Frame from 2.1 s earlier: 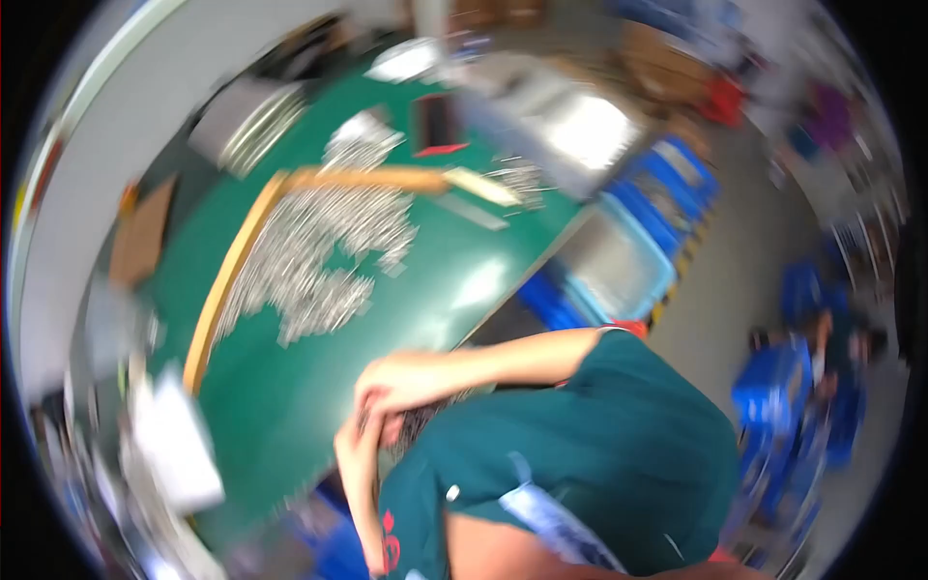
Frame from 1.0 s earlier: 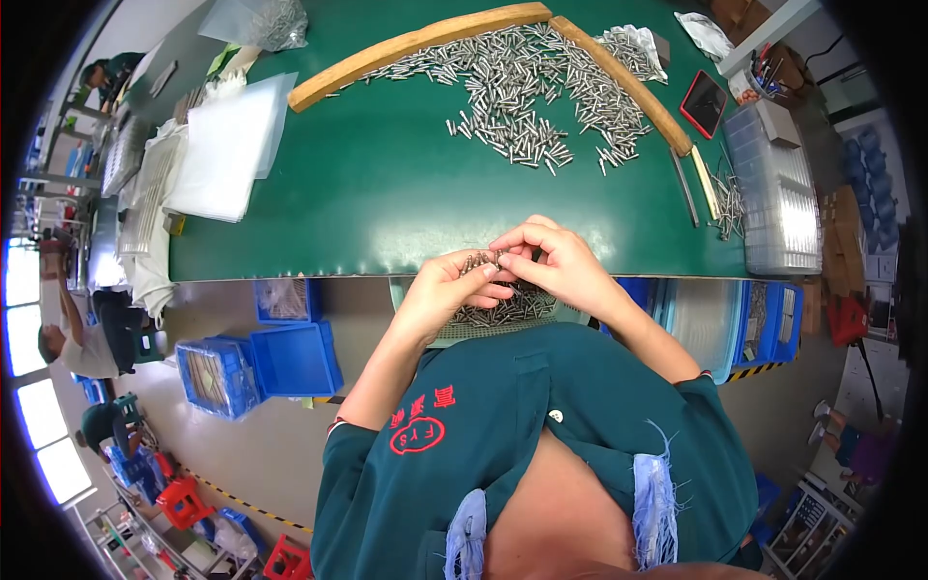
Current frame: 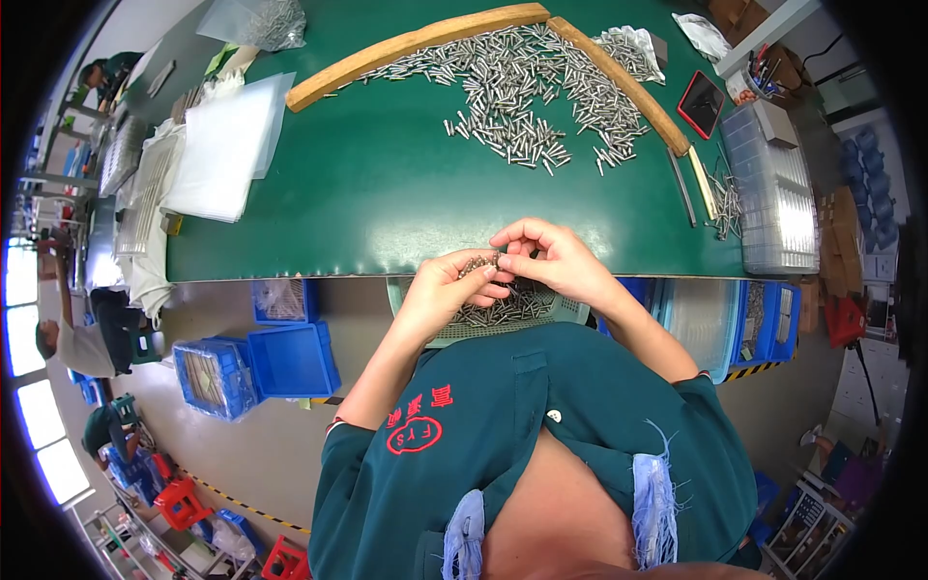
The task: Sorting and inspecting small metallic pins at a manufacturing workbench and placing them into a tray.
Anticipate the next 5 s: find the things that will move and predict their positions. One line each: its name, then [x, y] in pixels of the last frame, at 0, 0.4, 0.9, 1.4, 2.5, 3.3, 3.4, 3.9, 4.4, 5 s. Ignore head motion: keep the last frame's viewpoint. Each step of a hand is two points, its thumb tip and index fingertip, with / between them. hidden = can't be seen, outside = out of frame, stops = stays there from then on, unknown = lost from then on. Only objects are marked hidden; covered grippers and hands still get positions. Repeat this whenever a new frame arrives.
bunch of small metal pins: [480, 265] [467, 263] [468, 269] [483, 263] [511, 236] [487, 294] hidden hidden hidden hidden
single small metal pin: [500, 257] [527, 191] hidden hidden hidden hidden hidden hidden hidden hidden
left hand: [489, 266]/[500, 255] [479, 263]/[490, 255] [483, 267]/[495, 260] [497, 264]/[510, 261] [498, 274]/[511, 261] [442, 247]/[453, 235] unknown
right hand: [503, 259]/[494, 244] [538, 177]/[532, 177] [651, 55]/[641, 49] [504, 268]/[484, 249] [511, 219]/[500, 226] [499, 287]/[493, 275] [509, 272]/[503, 258] [539, 186]/[536, 164] [546, 173]/[544, 162] [537, 214]/[549, 209]

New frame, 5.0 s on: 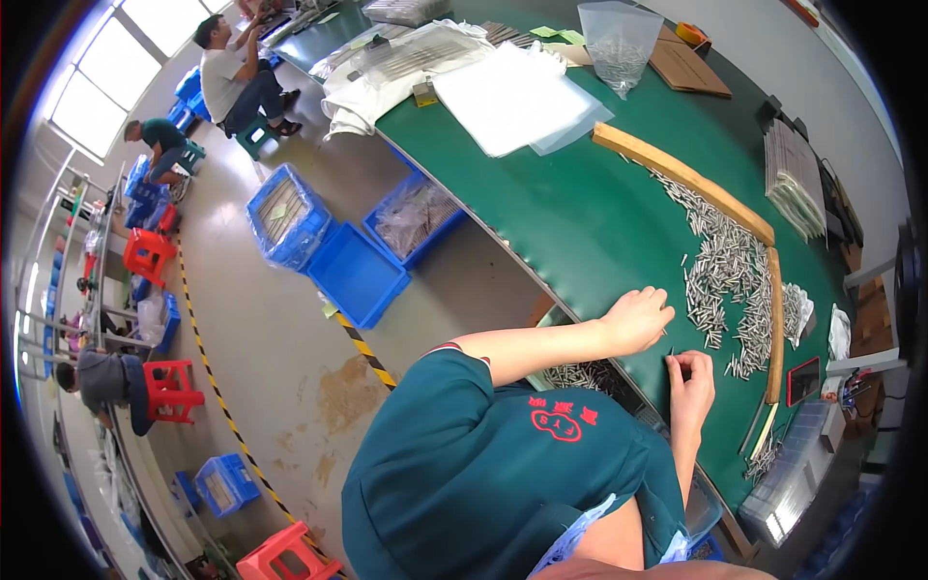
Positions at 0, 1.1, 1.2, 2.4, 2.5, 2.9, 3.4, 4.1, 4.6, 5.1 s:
bunch of small metal pins: [671, 352] [651, 353] [652, 354] [644, 351] [644, 350] [646, 351] [630, 372] [616, 385] [626, 374] [626, 371]
left hand: [658, 337]/[660, 318] [633, 346]/[639, 341] [629, 344]/[636, 339] [628, 350]/[634, 338] [628, 350]/[635, 338] [628, 348]/[633, 340] [605, 384]/[612, 392] [615, 386]/[613, 400] [628, 380]/[624, 389] [626, 379]/[620, 387]
right hand: [672, 359]/[680, 363] [655, 363]/[661, 353] [655, 362]/[661, 353] [643, 366]/[654, 353] [643, 364]/[654, 352] [641, 361]/[657, 348] [627, 378]/[633, 369] [627, 397]/[630, 374] [641, 382]/[632, 366] [644, 374]/[635, 359]

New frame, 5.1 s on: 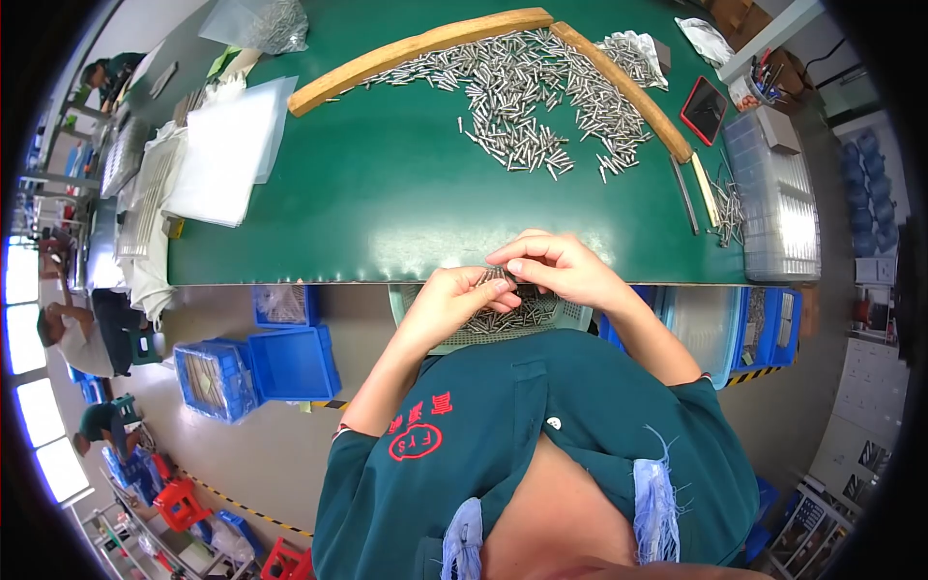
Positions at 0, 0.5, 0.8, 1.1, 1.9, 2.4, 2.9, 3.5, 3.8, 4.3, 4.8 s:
pale green plastic mesh basket: [492, 316] [492, 316] [492, 316] [492, 316] [492, 316] [498, 280] [498, 291] [493, 312] stops
left hand: [504, 282]/[511, 288] [501, 279]/[513, 286] [504, 283]/[512, 285] [508, 299]/[517, 287] [389, 302]/[389, 289] [429, 277]/[420, 276] [432, 305]/[423, 297] [374, 289]/[358, 270] [362, 260]/[344, 234] [494, 285]/[496, 257] [480, 256]/[481, 246]
right hand: [513, 266]/[493, 259] [512, 270]/[492, 264] [510, 275]/[494, 268] [511, 254]/[500, 260] [552, 315]/[541, 299] [597, 258]/[600, 243] [599, 268]/[602, 272] [619, 304]/[619, 293] [600, 260]/[585, 252] [526, 270]/[518, 239] [543, 249]/[539, 241]

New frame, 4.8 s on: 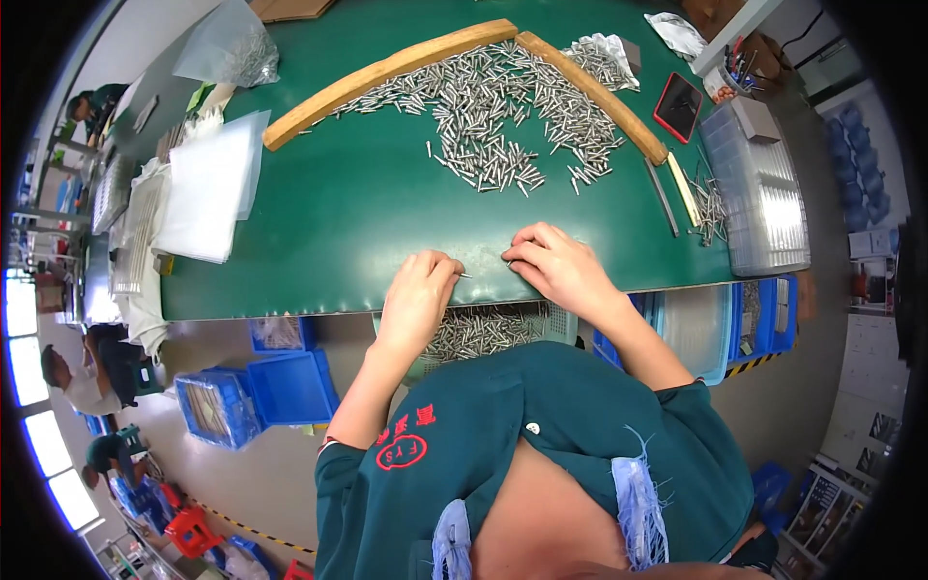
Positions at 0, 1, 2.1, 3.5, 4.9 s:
bunch of small metal pins: hidden [487, 249] [482, 267] [493, 290] [486, 302]
left hand: [457, 278]/[457, 269] [479, 261]/[478, 242] [466, 278]/[467, 258] [482, 308]/[507, 307] [494, 303]/[508, 305]
right hand: [520, 267]/[515, 259] [503, 253]/[504, 238] [482, 278]/[481, 254] [497, 295]/[495, 282] [502, 316]/[483, 292]

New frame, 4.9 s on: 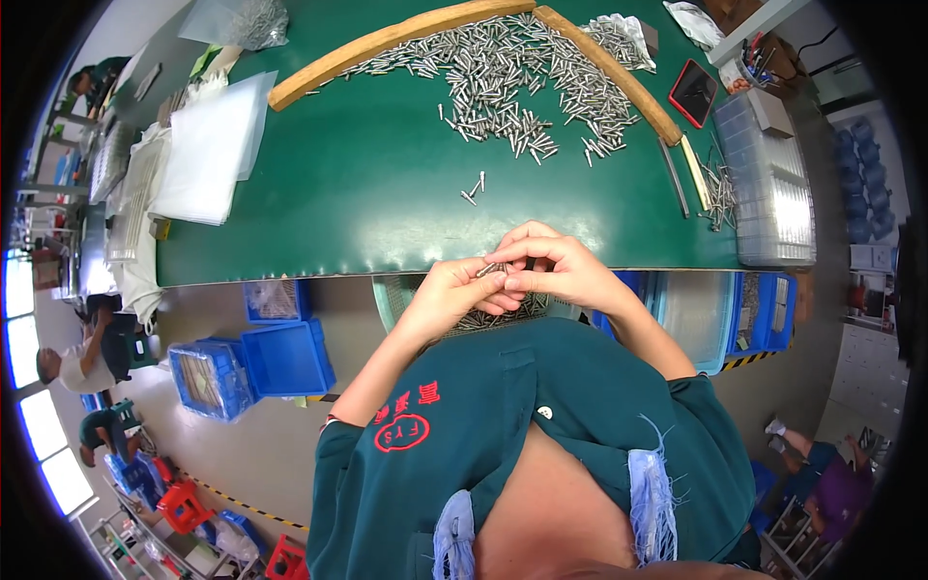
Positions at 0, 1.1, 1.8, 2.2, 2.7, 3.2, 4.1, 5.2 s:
bunch of small metal pins: [493, 270] [490, 265] [509, 252] [517, 251] [499, 290] hidden hidden hidden
left hand: [501, 271]/[515, 275] [498, 268]/[510, 269] [502, 283]/[507, 271] [459, 263]/[468, 247] [426, 258]/[433, 242] [461, 211]/[464, 188] [472, 147]/[468, 131] [475, 240]/[469, 219]
right hand: [510, 284]/[490, 259] [508, 273]/[493, 257] [515, 240]/[501, 245] [521, 235]/[511, 249] [504, 281]/[495, 279] [499, 193]/[491, 174] [483, 214]/[484, 200] [495, 240]/[494, 213]

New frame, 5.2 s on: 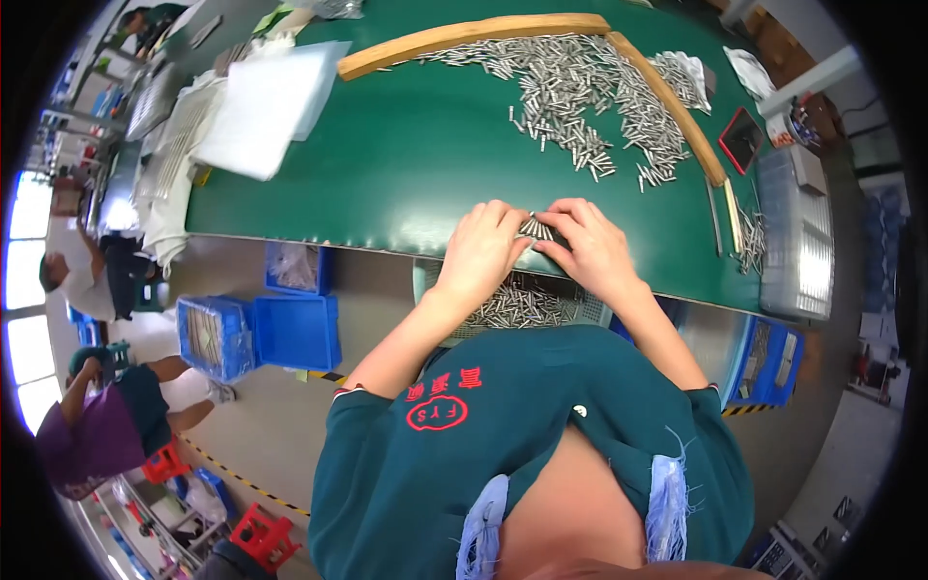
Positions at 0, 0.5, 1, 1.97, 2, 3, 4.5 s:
bunch of small metal pins: [535, 229] [543, 226] [560, 224] [549, 223] [550, 223] [558, 227] hidden
left hand: [525, 242]/[523, 220] [531, 229]/[534, 208] [551, 174]/[553, 163] [540, 228]/[531, 217] [540, 227]/[531, 216] [541, 283]/[554, 276] [560, 261]/[572, 271]
right hand: [544, 245]/[548, 219] [544, 237]/[550, 218] [548, 230]/[554, 211] [552, 227]/[550, 214] [553, 226]/[550, 214] [558, 232]/[554, 214] [558, 268]/[552, 258]

